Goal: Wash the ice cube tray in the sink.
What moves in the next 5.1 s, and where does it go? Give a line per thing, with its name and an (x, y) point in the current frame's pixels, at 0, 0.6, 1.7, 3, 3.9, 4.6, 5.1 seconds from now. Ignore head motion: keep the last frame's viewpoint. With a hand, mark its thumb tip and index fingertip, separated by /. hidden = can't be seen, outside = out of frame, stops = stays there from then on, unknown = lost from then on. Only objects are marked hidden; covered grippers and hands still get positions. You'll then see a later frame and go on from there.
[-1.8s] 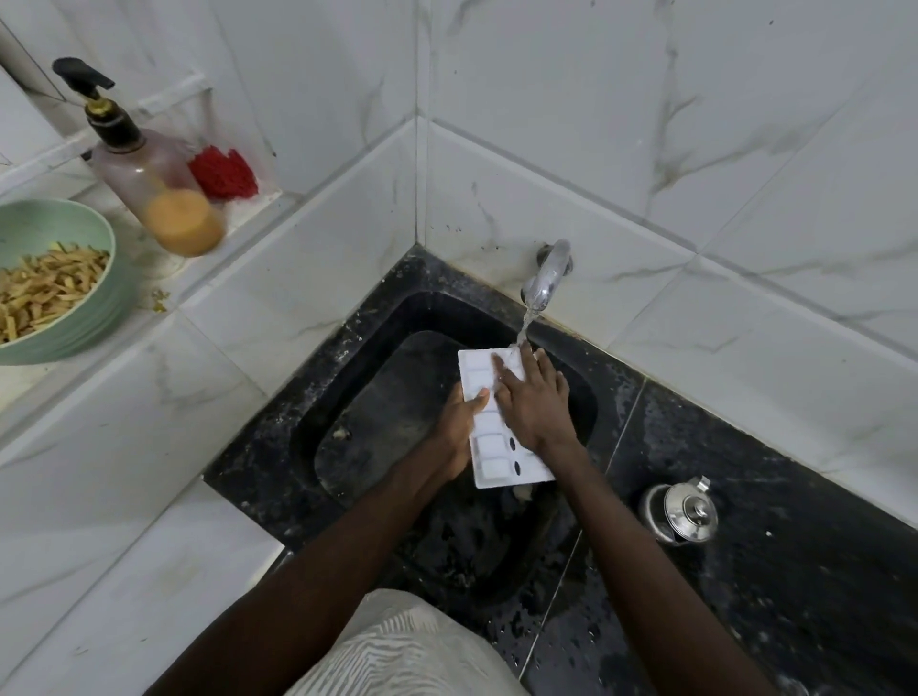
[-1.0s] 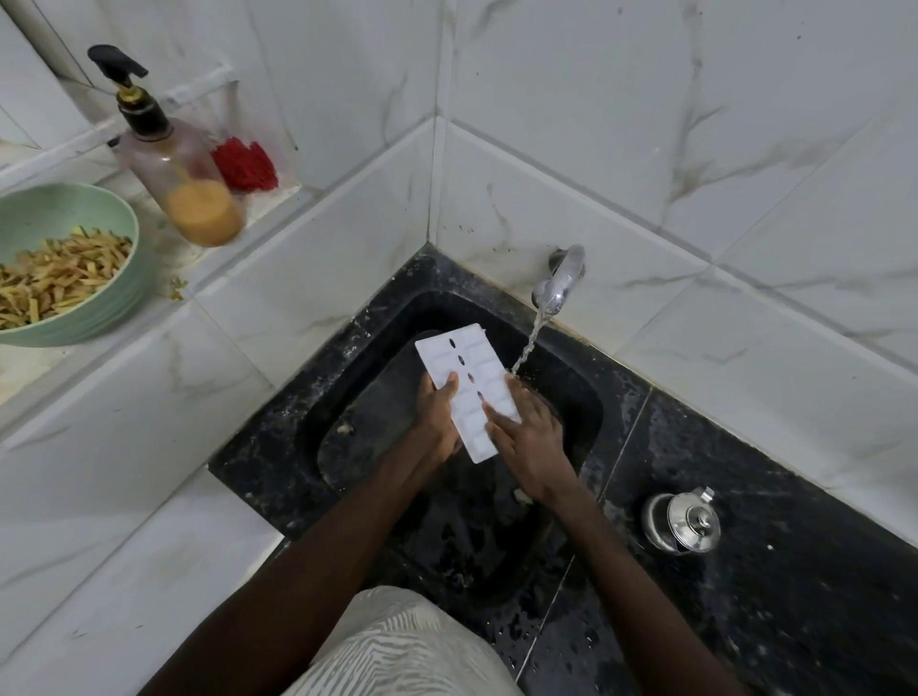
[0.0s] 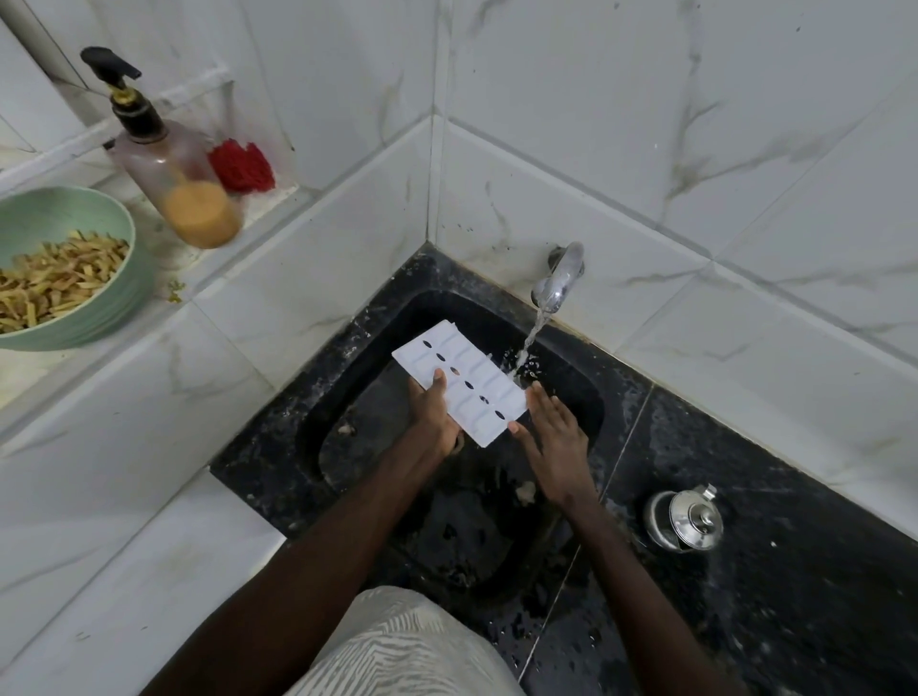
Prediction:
white ice cube tray: (460, 382) (477, 389) (490, 399) (478, 391) (496, 422) (477, 405) (460, 389)
left hand: (446, 375)/(434, 367) (467, 383)/(455, 374) (484, 391)/(476, 380) (457, 375)/(474, 384) (480, 415)/(492, 398) (460, 406)/(469, 393) (446, 390)/(441, 375)
right hand: (514, 424)/(532, 390) (521, 421)/(536, 388) (503, 409)/(512, 374) (500, 405)/(489, 380) (521, 401)/(522, 369) (543, 414)/(513, 390) (545, 417)/(516, 415)

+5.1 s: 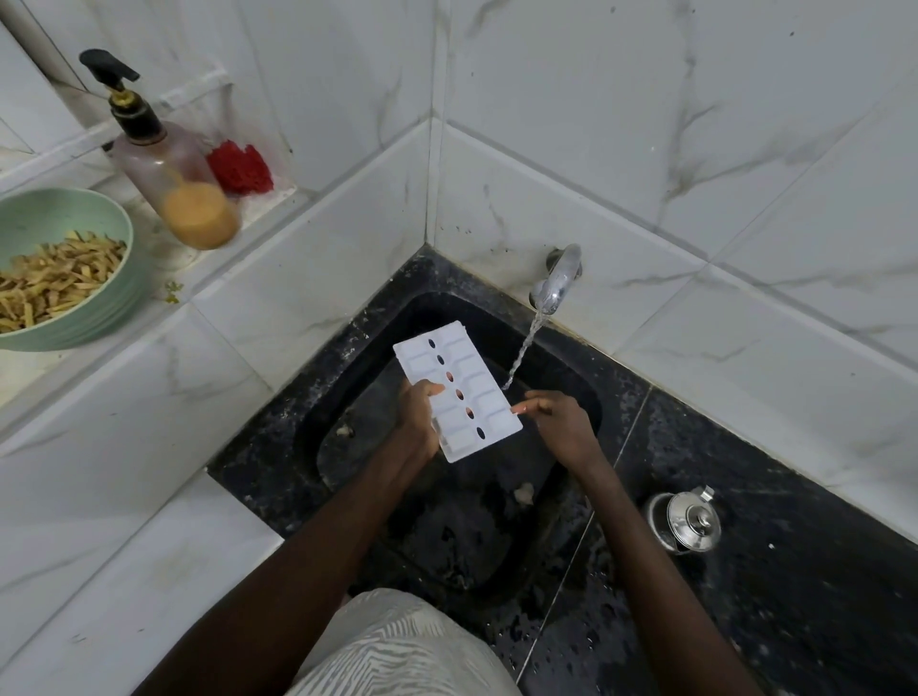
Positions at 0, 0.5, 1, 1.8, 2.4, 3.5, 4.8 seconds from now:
white ice cube tray: (458, 390) (497, 408) (508, 426) (454, 383) (457, 384) (501, 361) (489, 407)
left hand: (444, 391)/(439, 377) (483, 408)/(486, 382) (498, 417)/(501, 390) (447, 392)/(449, 372) (449, 390)/(442, 371) (535, 367)/(497, 361) (456, 389)/(444, 381)
right hand: (542, 419)/(513, 416) (515, 354)/(515, 349) (504, 361)/(507, 352) (477, 424)/(484, 382) (503, 411)/(515, 372) (516, 428)/(517, 421) (522, 440)/(564, 415)

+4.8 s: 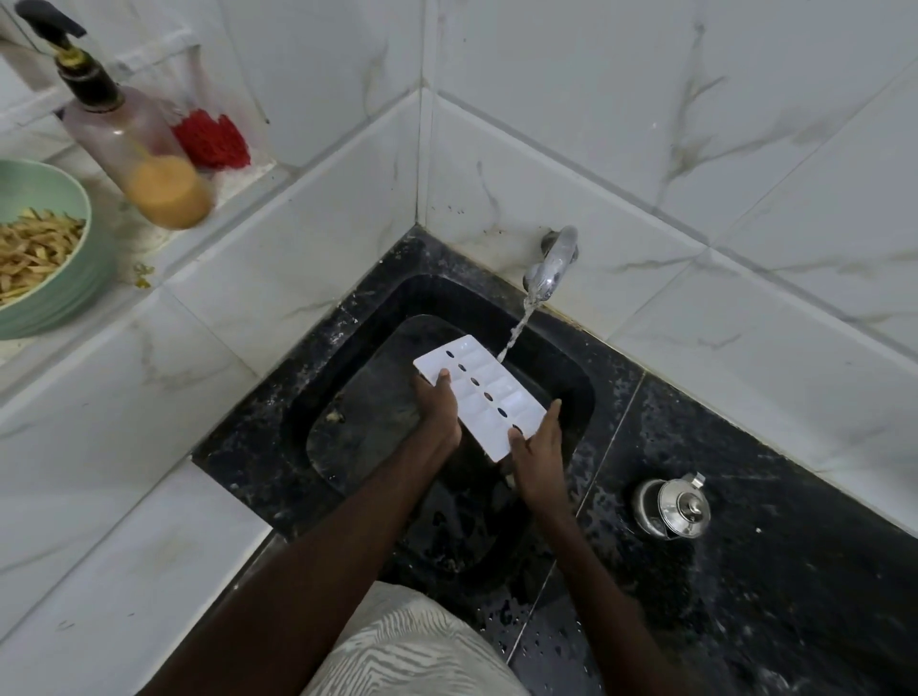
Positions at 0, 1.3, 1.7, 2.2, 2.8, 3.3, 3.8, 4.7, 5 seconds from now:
white ice cube tray: (480, 395) (489, 405) (486, 415) (448, 396) (482, 405) (479, 397) (450, 410) (430, 415) (445, 416)
left hand: (447, 375)/(435, 367) (454, 346)/(466, 349) (450, 353)/(467, 357) (420, 344)/(435, 365) (455, 392)/(459, 401) (458, 391)/(454, 388) (445, 408)/(444, 404) (426, 399)/(425, 397) (438, 404)/(437, 400)
right hand: (514, 429)/(556, 403) (466, 346)/(490, 317) (465, 376)/(474, 343) (452, 459)/(465, 414) (506, 430)/(498, 418) (532, 421)/(554, 391) (537, 318)/(558, 316) (518, 260)/(530, 293) unknown

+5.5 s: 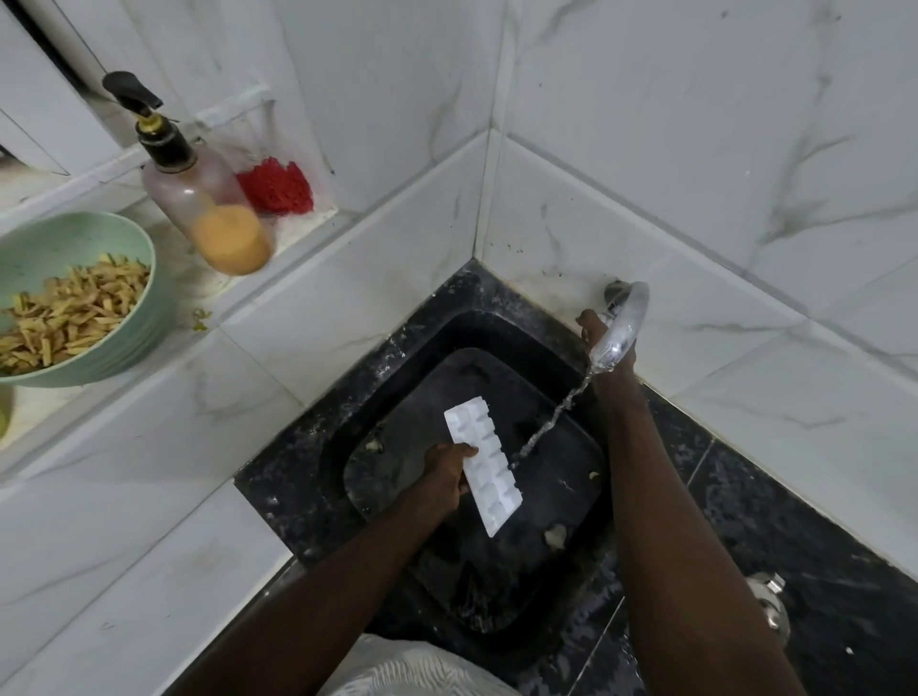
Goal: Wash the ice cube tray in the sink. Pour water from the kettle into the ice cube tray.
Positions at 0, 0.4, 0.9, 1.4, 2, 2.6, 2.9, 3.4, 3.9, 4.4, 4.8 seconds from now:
white ice cube tray: (485, 465) (479, 462) (492, 526) (576, 536) (658, 692) outside stops
small steel kettle: (767, 608) (767, 608) (767, 608) (767, 608) (767, 608) (767, 608) (767, 608) (745, 619) (759, 642) outside outside
left hand: (479, 452)/(477, 447) (471, 448)/(471, 441) (501, 524)/(499, 515) (557, 592)/(558, 566) (591, 693)/(568, 615) outside/(581, 655) outside/(572, 671) outside/(571, 669) outside/(581, 674) outside/(577, 681) outside/(553, 669)

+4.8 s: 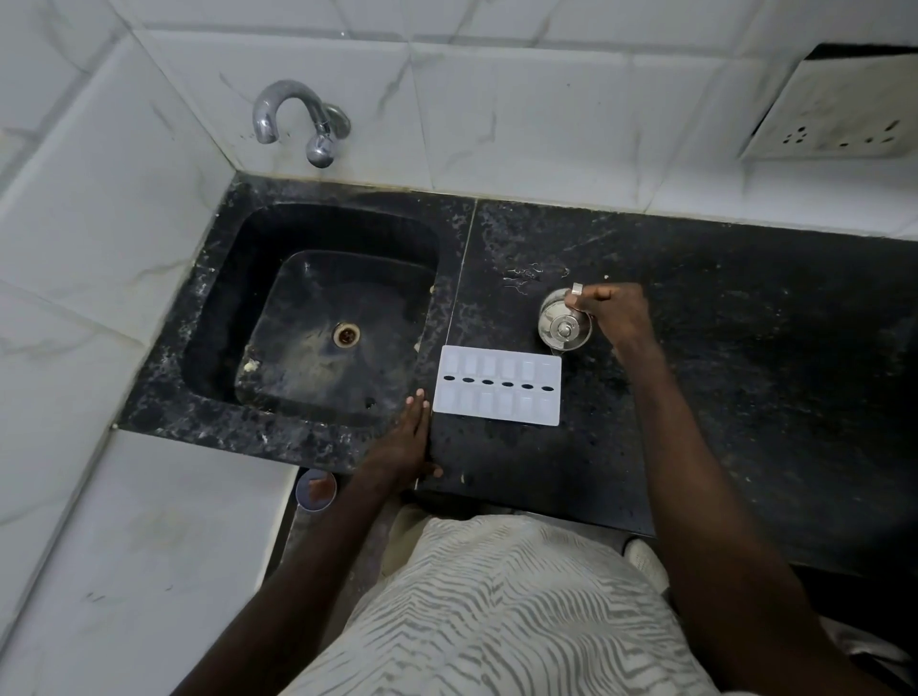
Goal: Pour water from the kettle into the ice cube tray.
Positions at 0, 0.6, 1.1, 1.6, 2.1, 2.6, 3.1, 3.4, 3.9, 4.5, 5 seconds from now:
small steel kettle: (564, 321) (555, 325) (554, 325) (559, 323) (559, 316) (543, 316) (544, 315) (543, 312) (522, 313) (518, 314) (505, 314)
right hand: (568, 305)/(572, 302) (555, 314)/(563, 304) (554, 319)/(562, 305) (557, 316)/(565, 304) (562, 299)/(570, 290) (544, 304)/(553, 295) (545, 302)/(553, 292) (548, 296)/(556, 288) (522, 299)/(531, 291) (519, 298)/(525, 290) (506, 298)/(513, 292)

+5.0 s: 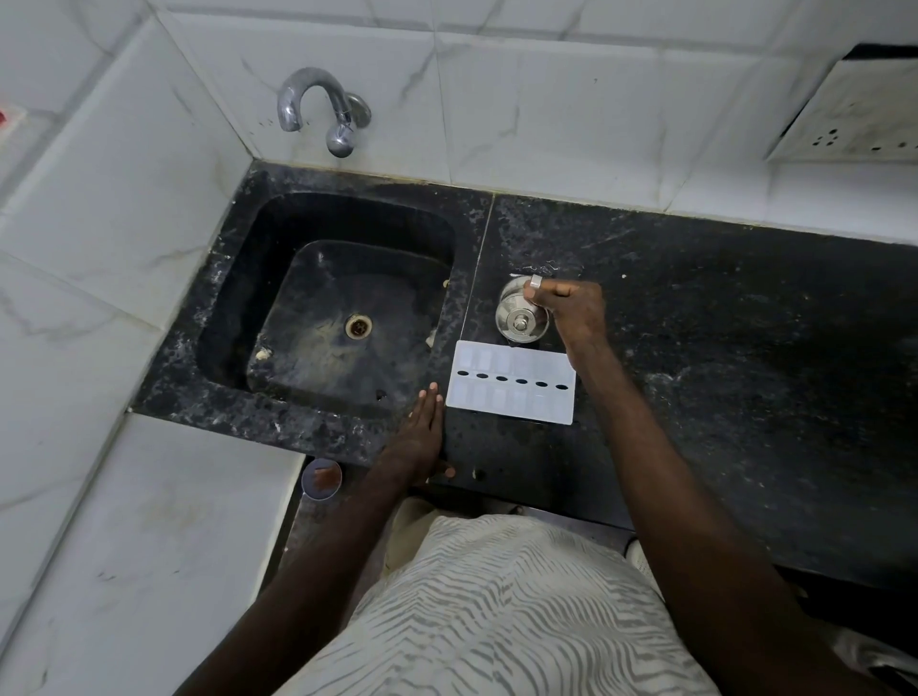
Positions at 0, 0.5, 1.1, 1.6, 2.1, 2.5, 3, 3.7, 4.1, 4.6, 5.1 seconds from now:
small steel kettle: (522, 311) (512, 308) (510, 306) (486, 304) (489, 303) (477, 305) (465, 300) (466, 292) (516, 305) (590, 349) (577, 352)
right hand: (525, 295)/(532, 289) (515, 299)/(520, 287) (515, 290)/(521, 281) (488, 294)/(494, 281) (493, 290)/(499, 278) (480, 288)/(485, 280) (465, 290)/(469, 279) (469, 280)/(473, 266) (534, 284)/(539, 285) (600, 331)/(604, 326) (580, 344)/(586, 334)

